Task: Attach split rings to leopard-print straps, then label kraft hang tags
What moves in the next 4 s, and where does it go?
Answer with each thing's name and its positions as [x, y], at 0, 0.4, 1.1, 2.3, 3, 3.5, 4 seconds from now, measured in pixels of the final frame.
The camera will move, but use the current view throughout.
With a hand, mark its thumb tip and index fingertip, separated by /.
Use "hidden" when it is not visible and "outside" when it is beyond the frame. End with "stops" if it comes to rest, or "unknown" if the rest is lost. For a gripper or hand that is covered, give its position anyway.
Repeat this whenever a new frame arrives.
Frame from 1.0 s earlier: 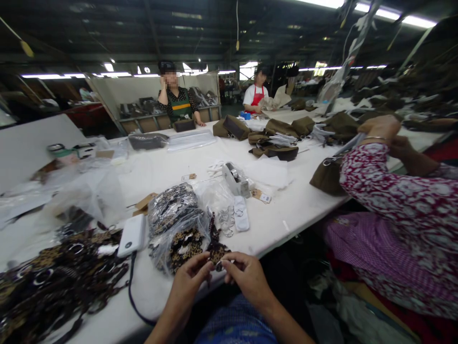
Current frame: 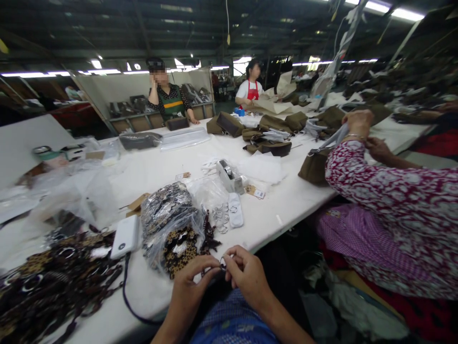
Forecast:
metal split ring: [223, 265] [222, 274] [229, 268] [221, 239] [219, 252] [197, 258] hidden
leopard-print flower charm: [218, 272] [220, 280] hidden hidden [218, 262] [199, 269] hidden
dark braided strap: [208, 243] [208, 243] [205, 264] [215, 247] [209, 262] [182, 277] hidden
left hand: [217, 269]/[219, 270] [219, 275]/[215, 278] [207, 267]/[205, 261] [214, 242]/[217, 241] [216, 253]/[219, 248] [191, 257]/[189, 247] unknown
right hand: [225, 256]/[224, 262] [223, 266]/[225, 276] [232, 262]/[231, 264] [223, 231]/[224, 235] [223, 252]/[222, 248] [202, 265]/[200, 248] [224, 248]/[220, 239]

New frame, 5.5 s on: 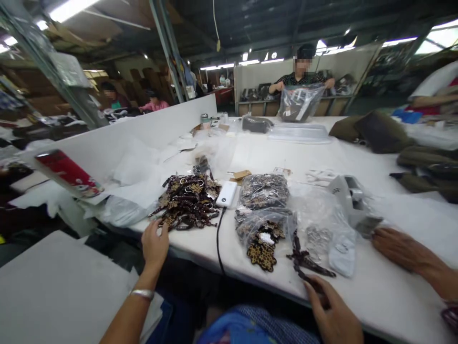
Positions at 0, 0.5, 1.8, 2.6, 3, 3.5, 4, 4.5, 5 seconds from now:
metal split ring: hidden hidden hidden [351, 244] [363, 275] [357, 305] [328, 306] [302, 294] [310, 292]
leopard-print flower charm: hidden hidden hidden hidden hidden hidden [274, 259] [273, 254] [314, 280]
left hand: [167, 224]/[166, 218] [173, 187]/[171, 182] [328, 267]/[336, 266] [328, 228]/[335, 230] [363, 276]/[356, 267] [355, 301]/[350, 293] [280, 258]/[281, 251] [275, 256]/[279, 243] [306, 278]/[303, 269]
right hand: [306, 285]/[308, 278] [305, 286]/[306, 277] [328, 293]/[319, 283] [357, 243]/[353, 242] [384, 285]/[370, 277] [380, 314]/[357, 300] [336, 311]/[327, 301] [308, 296]/[300, 296] [319, 298]/[308, 293]

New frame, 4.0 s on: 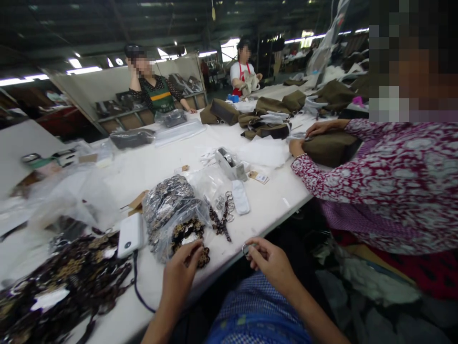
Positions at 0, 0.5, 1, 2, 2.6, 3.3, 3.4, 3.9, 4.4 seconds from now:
metal split ring: [245, 249] [229, 260] [230, 255] [247, 244] [240, 251] [241, 251] [241, 251] [241, 254] [240, 258]
leopard-print flower charm: [203, 256] [201, 252] [230, 242] [228, 258] [233, 263] hidden hidden hidden hidden
left hand: [205, 250]/[205, 243] [203, 253]/[202, 238] [222, 248]/[223, 241] [226, 255]/[227, 254] [233, 261]/[236, 263] [233, 259]/[235, 255] [233, 260]/[234, 253] [233, 261]/[234, 256] [231, 253]/[224, 237]
right hand: [248, 248]/[245, 245] [233, 258]/[230, 263] [234, 253]/[231, 257] [248, 241]/[245, 245] [242, 248]/[239, 249] [244, 245]/[241, 247] [243, 246]/[241, 248] [243, 247]/[240, 250] [243, 253]/[235, 251]

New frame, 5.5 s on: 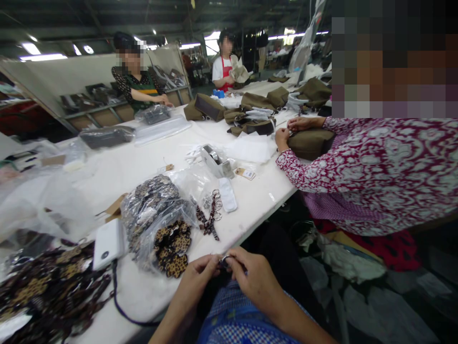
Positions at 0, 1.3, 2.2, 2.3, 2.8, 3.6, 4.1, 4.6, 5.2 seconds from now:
metal split ring: [225, 261] [229, 259] [230, 257] [229, 256] [234, 252] [245, 231] [229, 225] [223, 231] [162, 235]
dark braided strap: [213, 212] [213, 212] [213, 212] [213, 212] [213, 212] [210, 211] [225, 233] [220, 240] [187, 241]
left hand: [221, 257]/[228, 265] [224, 267]/[227, 270] [227, 262]/[224, 265] [228, 261]/[225, 262] [233, 245]/[228, 248] [216, 193]/[218, 193] [222, 230]/[226, 227] [220, 232]/[219, 226] [154, 242]/[157, 227]
right hand: [229, 260]/[224, 264] [231, 252]/[229, 255] [233, 255]/[230, 256] [233, 256]/[228, 256] [236, 251]/[231, 252] [249, 227]/[245, 230] [231, 217]/[230, 219] [227, 229]/[226, 229] [217, 245]/[219, 222]

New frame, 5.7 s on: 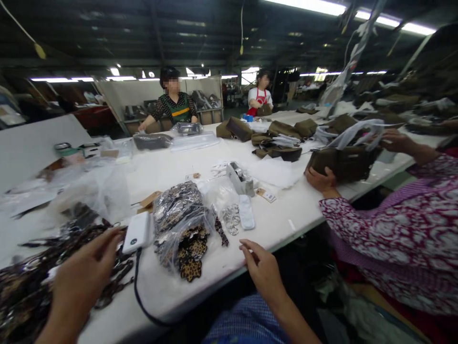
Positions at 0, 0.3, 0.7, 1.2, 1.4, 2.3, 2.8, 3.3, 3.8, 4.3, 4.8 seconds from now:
metal split ring: hidden [235, 231] [238, 234] [242, 239] [236, 254] [245, 247] [243, 249] [245, 251] [238, 252] [237, 253] [236, 256]
leopard-print flower charm: hidden hidden hidden [199, 243] [212, 247] [238, 237] [237, 237] [215, 258] [235, 264] stops
right hand: [244, 247]/[239, 241] [236, 234]/[232, 227] [237, 234]/[235, 236] [246, 234]/[243, 240] [236, 247]/[235, 249] [243, 246]/[238, 242] [241, 248]/[238, 244] [247, 247]/[244, 246] [240, 250]/[238, 250] [243, 247]/[236, 254] [240, 254]/[234, 250]

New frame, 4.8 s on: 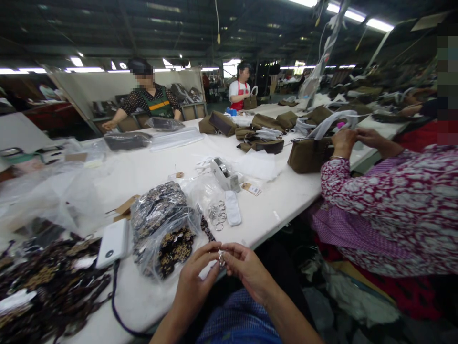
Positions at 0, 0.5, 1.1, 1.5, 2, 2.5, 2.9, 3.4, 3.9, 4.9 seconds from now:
metal split ring: [221, 256] [228, 251] [225, 258] [223, 252] [237, 236] [236, 236] [236, 235] [235, 235] [235, 236] [228, 234]
leopard-print flower charm: [220, 265] [211, 261] [218, 268] [223, 262] [228, 238] [228, 239] [229, 239] [229, 240] [228, 240] [232, 250]
dark braided strap: [206, 228] [206, 228] [206, 228] [206, 228] [206, 228] [206, 228] [206, 228] [203, 220] [205, 221] [226, 253]
left hand: [220, 263]/[225, 259] [218, 260]/[221, 260] [216, 261]/[219, 260] [220, 255]/[220, 257] [209, 220]/[210, 218] [177, 220]/[178, 224] [200, 222]/[202, 221] [199, 206]/[196, 205] [197, 204]/[196, 198] [224, 238]/[225, 236]
right hand: [224, 254]/[220, 250] [229, 245]/[228, 247] [226, 251]/[224, 254] [227, 253]/[223, 252] [237, 235]/[233, 234] [238, 232]/[233, 233] [239, 231]/[233, 233] [238, 232]/[233, 234] [238, 232]/[233, 234] [230, 227]/[228, 231]

